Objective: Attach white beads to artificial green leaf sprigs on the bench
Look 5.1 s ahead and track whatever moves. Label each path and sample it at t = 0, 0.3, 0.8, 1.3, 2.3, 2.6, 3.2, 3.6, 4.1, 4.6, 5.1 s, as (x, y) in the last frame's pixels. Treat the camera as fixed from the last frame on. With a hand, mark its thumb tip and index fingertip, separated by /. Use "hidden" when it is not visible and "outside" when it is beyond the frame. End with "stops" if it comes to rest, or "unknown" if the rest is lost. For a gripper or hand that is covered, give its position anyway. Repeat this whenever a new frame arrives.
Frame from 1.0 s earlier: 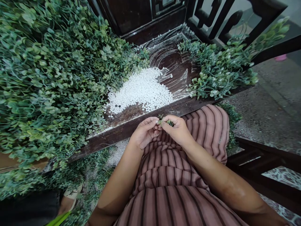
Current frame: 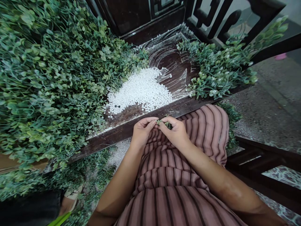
green leaf sprig: (163, 124) (163, 124) (163, 125) (163, 125) (159, 124) (161, 122) (165, 124) (167, 134) (168, 138) (164, 139) (165, 140)
small white bead: hidden hidden hidden hidden hidden hidden hidden hidden (145, 111) (156, 120) (158, 121)
left hand: (158, 122)/(157, 119) (159, 122)/(157, 120) (160, 124)/(157, 123) (159, 124)/(157, 123) (157, 120)/(161, 126) (159, 124)/(159, 124) (164, 126)/(164, 125) (142, 111)/(145, 108) (146, 111)/(145, 111) (158, 121)/(157, 120) (160, 122)/(159, 121)
right hand: (160, 124)/(158, 126) (159, 125)/(158, 127) (159, 126)/(159, 129) (159, 126)/(159, 130) (153, 147)/(152, 148) (171, 125)/(169, 126) (165, 119)/(165, 120) (166, 119)/(165, 124) (163, 120)/(163, 126) (160, 124)/(158, 130) (162, 125)/(162, 130)

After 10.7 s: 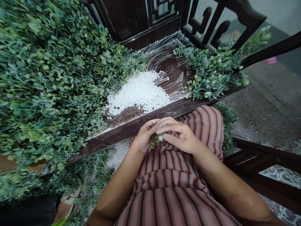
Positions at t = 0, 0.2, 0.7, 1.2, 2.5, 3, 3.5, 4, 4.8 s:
green leaf sprig: (156, 139) (161, 137) (153, 128) (156, 129) (164, 130) (161, 130) (159, 129) (161, 131) (163, 134)
small white bead: hidden hidden hidden hidden hidden (139, 110) (156, 122) (158, 123) hidden
left hand: (162, 127)/(161, 123) (161, 124)/(159, 119) (149, 119)/(148, 119) (154, 122)/(153, 121) (138, 108)/(140, 107) (139, 110)/(140, 110) (158, 124)/(156, 122) (159, 124)/(157, 122) (161, 125)/(160, 125)
right hand: (164, 135)/(158, 135) (172, 120)/(168, 121) (160, 126)/(160, 120) (165, 125)/(156, 121) (165, 124)/(165, 130) (160, 124)/(162, 131) (158, 127)/(160, 133) (160, 127)/(162, 134) (161, 126)/(166, 134)

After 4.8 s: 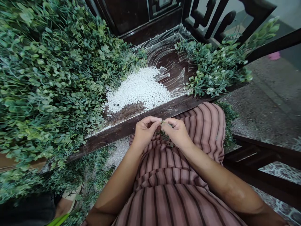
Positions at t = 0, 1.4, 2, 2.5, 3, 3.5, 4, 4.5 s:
left hand: (162, 122)/(161, 122) (164, 118)/(162, 118) (165, 120)/(164, 120) (163, 121)/(162, 121) (164, 121)/(163, 120) (165, 122)/(164, 122) (136, 113)/(136, 110) (105, 108)/(101, 102)

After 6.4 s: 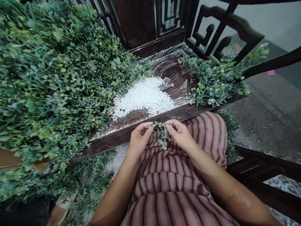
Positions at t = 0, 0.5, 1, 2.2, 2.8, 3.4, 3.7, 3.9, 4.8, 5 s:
green leaf sprig: (161, 133) (164, 133) (166, 137) (160, 127) (161, 130) (162, 132) (162, 132) (161, 132) (165, 135) (165, 136)
small white bead: hidden hidden hidden (153, 116) (158, 121) (159, 122) (159, 122) (159, 122) hidden hidden
left hand: (154, 128)/(153, 125) (162, 130)/(161, 131) (148, 117)/(149, 115) (154, 117)/(152, 115) (159, 123)/(158, 122) (160, 123)/(159, 122) (161, 123)/(158, 121) (161, 123)/(159, 122) (165, 125)/(163, 124) (166, 126)/(164, 125)
right hand: (165, 126)/(165, 126) (165, 132)/(162, 128) (166, 127)/(166, 132) (161, 121)/(160, 124) (161, 124)/(161, 128) (162, 125)/(160, 129) (162, 125)/(160, 129) (162, 126)/(160, 130) (165, 127)/(163, 132) (165, 128)/(163, 133)

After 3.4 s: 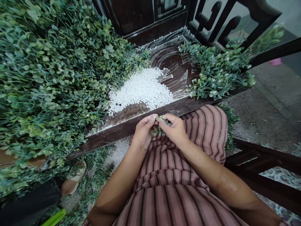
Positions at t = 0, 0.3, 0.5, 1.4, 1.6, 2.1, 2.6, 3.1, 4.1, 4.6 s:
green leaf sprig: (159, 127) (159, 127) (159, 127) (163, 130) (162, 132) (161, 119) (160, 121) (161, 121) (163, 116) (163, 118)
small white bead: hidden hidden hidden hidden hidden hidden hidden hidden (146, 106) (157, 115)
left hand: (157, 117)/(156, 116) (158, 117)/(156, 116) (158, 118)/(156, 116) (163, 120)/(161, 119) (163, 121)/(162, 120) (153, 127)/(151, 121) (158, 121)/(156, 123) (158, 120)/(153, 120) (148, 108)/(147, 108) (156, 115)/(156, 113)
right hand: (159, 120)/(158, 124) (159, 120)/(158, 124) (159, 120)/(158, 125) (163, 121)/(161, 127) (162, 123)/(161, 128) (167, 110)/(168, 116) (158, 122)/(160, 118) (158, 121)/(157, 120) (163, 117)/(162, 117) (164, 119)/(162, 119)

